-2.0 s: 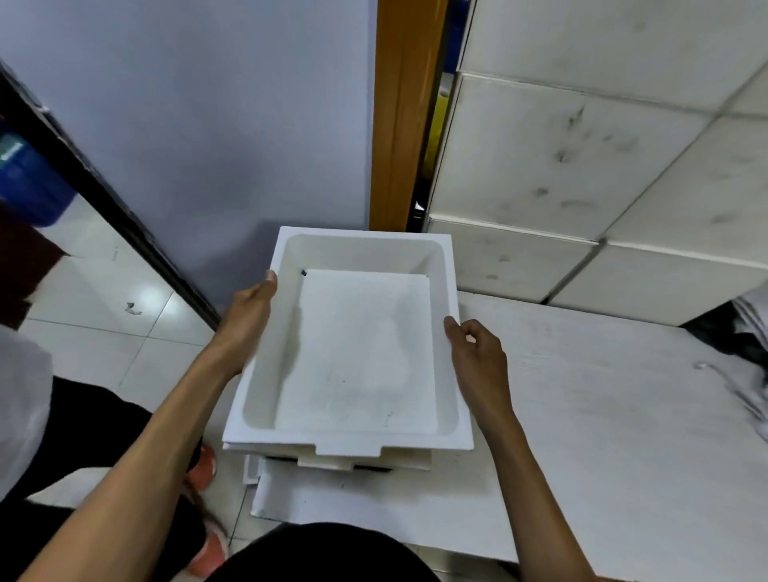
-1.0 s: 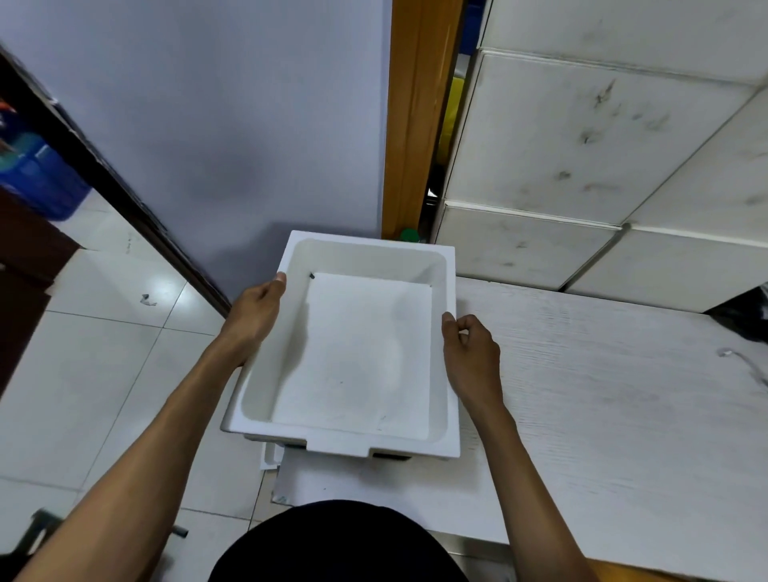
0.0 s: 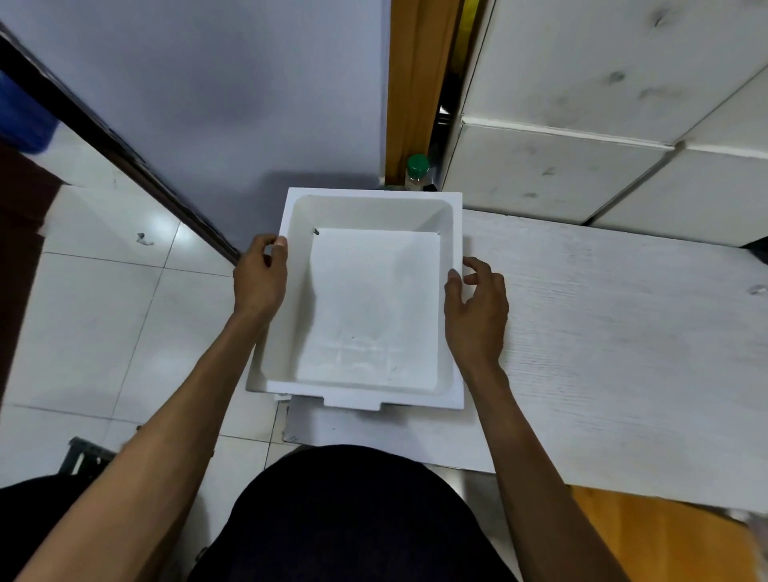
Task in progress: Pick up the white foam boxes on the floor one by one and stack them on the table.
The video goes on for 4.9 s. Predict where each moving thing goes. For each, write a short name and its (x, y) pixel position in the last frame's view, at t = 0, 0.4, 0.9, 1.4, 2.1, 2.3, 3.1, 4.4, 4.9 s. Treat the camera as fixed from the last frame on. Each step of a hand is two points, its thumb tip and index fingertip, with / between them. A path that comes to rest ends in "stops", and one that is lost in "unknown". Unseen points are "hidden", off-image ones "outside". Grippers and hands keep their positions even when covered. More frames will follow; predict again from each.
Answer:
white foam box: (278, 387) (278, 387) (278, 387) (278, 387) (278, 387) (278, 387) (302, 353) (203, 352) (28, 341)
left hand: (277, 238)/(282, 244) (280, 238)/(286, 233) (245, 252)/(256, 254) (153, 302)/(175, 301) (201, 341)/(212, 340) (220, 350)/(229, 350) (275, 357)/(276, 358) (156, 340)/(175, 362) outside/(31, 338)
right hand: (458, 271)/(466, 258) (456, 275)/(470, 251) (406, 288)/(422, 254) (206, 291)/(213, 279) (264, 334)/(269, 326) (282, 346)/(284, 339) (336, 356)/(346, 345) (268, 329)/(269, 343) (188, 298)/(181, 302)

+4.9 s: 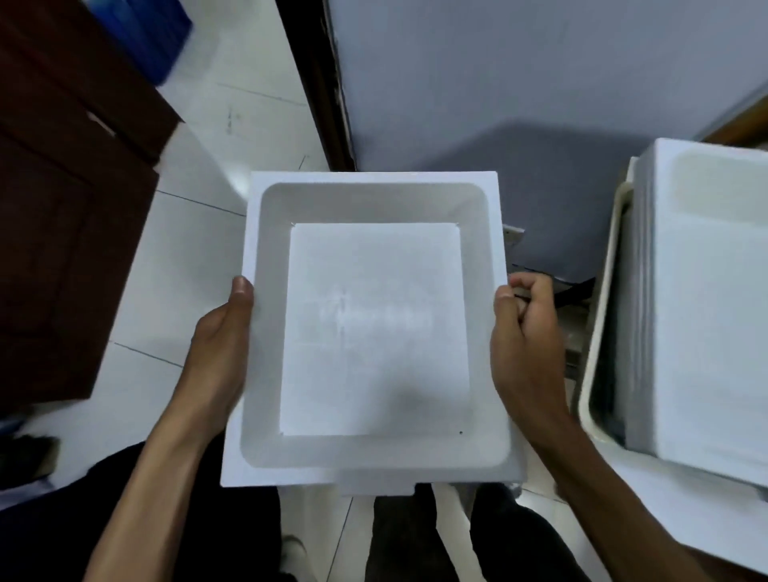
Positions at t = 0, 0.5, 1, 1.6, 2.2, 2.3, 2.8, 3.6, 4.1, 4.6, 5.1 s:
white foam box: (374, 330) (665, 245) outside outside outside outside outside outside outside outside outside
left hand: (239, 277)/(278, 307) (402, 112)/(448, 158) (746, 164)/outside (735, 215)/(702, 268) (683, 244)/(657, 224) (677, 246)/(654, 226) (683, 244)/(657, 228) (679, 290)/(640, 298) (683, 300)/(679, 304) (707, 256)/(669, 234) (727, 259)/(713, 220)
right hand: (504, 285)/(496, 290) outside outside outside outside outside outside outside outside outside outside

